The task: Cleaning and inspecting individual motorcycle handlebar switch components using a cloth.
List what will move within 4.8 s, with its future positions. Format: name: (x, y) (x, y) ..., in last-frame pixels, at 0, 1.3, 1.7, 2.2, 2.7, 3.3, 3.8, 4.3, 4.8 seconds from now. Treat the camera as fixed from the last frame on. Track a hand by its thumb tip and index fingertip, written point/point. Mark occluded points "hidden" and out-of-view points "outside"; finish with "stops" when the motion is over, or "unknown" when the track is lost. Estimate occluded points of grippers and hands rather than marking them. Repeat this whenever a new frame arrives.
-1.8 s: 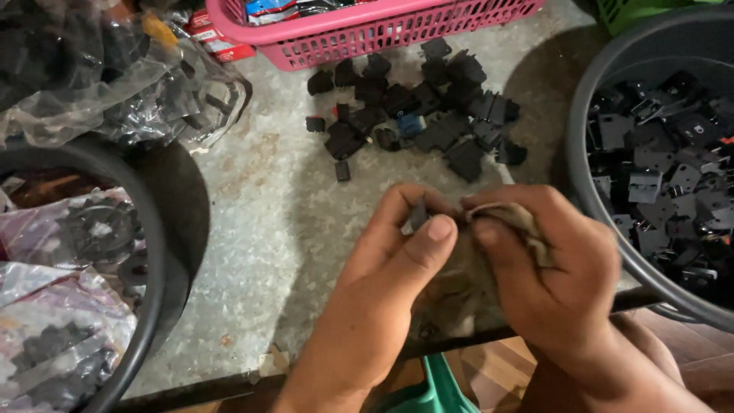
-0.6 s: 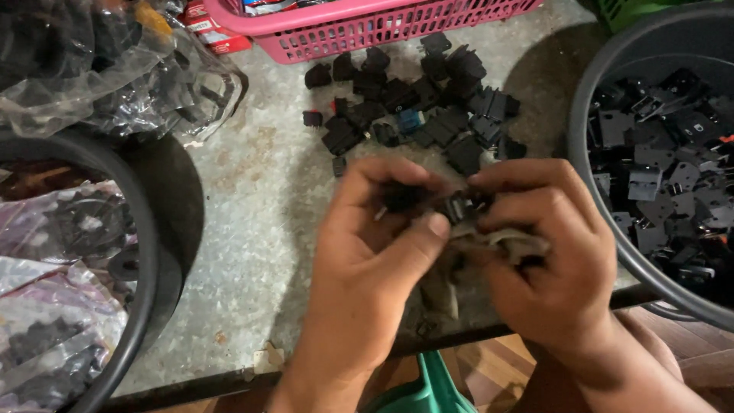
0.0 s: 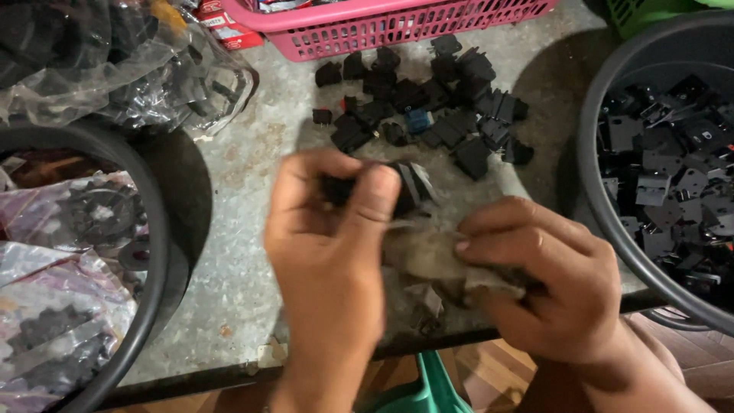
dirty beige cloth: (442, 262) (496, 268) (505, 257) (470, 270) (458, 286) (528, 222) (529, 233) (486, 240) (487, 245)
black switch with metal contacts: (404, 189) (498, 236) (476, 232) (450, 208) (436, 194) hidden hidden hidden hidden
black pronged switch: (338, 190) (402, 218) (412, 241) (392, 238) (366, 208) (334, 197) (417, 170) (460, 224) (466, 231)
left hand: (385, 184)/(354, 170) (470, 248)/(441, 222) (486, 255)/(463, 234) (456, 232)/(463, 184) (419, 210)/(423, 167) (354, 222)/(360, 170) (430, 208)/(423, 142) (446, 231)/(459, 196) (449, 238)/(459, 225)
right hand: (469, 285)/(465, 257) (477, 271)/(505, 202) (483, 262)/(483, 205) (502, 258)/(476, 178) (443, 301)/(426, 253) (538, 243)/(577, 151) (564, 222)/(567, 171) (473, 259)/(461, 196) (494, 266)/(461, 195)

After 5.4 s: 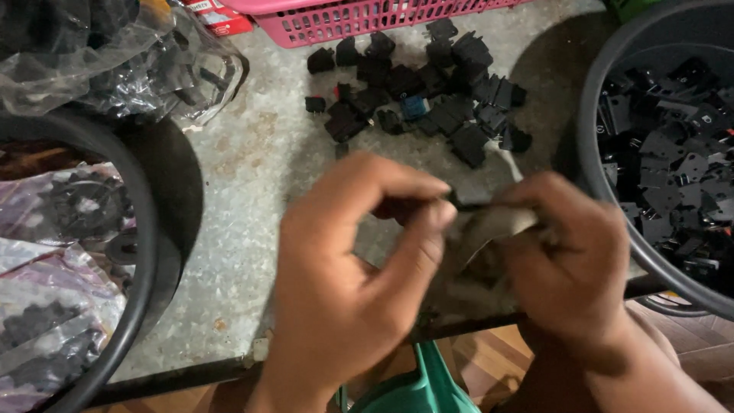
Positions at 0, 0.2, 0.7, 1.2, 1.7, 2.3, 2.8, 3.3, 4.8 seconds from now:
dirty beige cloth: (482, 247) (493, 246) (481, 263) (464, 270) (572, 193) (629, 159) (441, 250) (467, 251) (475, 315)
black pronged switch: (455, 203) (457, 209) (470, 218) (444, 205) hidden hidden hidden hidden hidden
black rocker switch with white symbol: (344, 122) (344, 122) (344, 122) (344, 122) (344, 122) (344, 122) (360, 138) (369, 129) hidden
left hand: (446, 217)/(444, 207) (441, 214)/(428, 207) (455, 236)/(460, 224) (422, 210)/(428, 200) (383, 185)/(375, 129) (349, 174)/(349, 133) (348, 167)/(357, 113) (381, 173)/(391, 103) (458, 316)/(491, 302)
right hand: (509, 239)/(500, 221) (501, 233)/(503, 176) (510, 240)/(481, 202) (490, 275)/(460, 237) (592, 241)/(632, 223) (659, 249)/(688, 204) (464, 251)/(449, 217) (493, 250)/(470, 206) (468, 263)/(441, 230)

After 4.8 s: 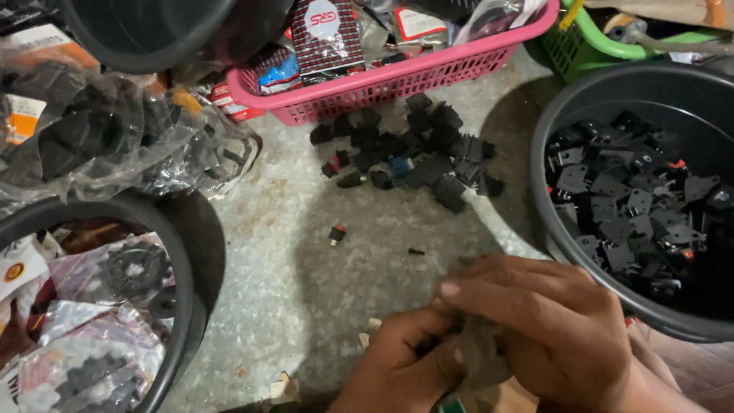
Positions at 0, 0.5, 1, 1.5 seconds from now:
dirty beige cloth: (482, 350) (499, 315) (492, 320) (500, 312)
black rocker switch with white symbol: hidden hidden (494, 304) (431, 262)
left hand: (472, 352)/(495, 339) (468, 331)/(476, 286) (476, 322)/(480, 300) (411, 280)/(413, 253)
right hand: (473, 315)/(453, 296) (492, 316)/(472, 257) (504, 309)/(479, 270) (490, 287)/(473, 261)

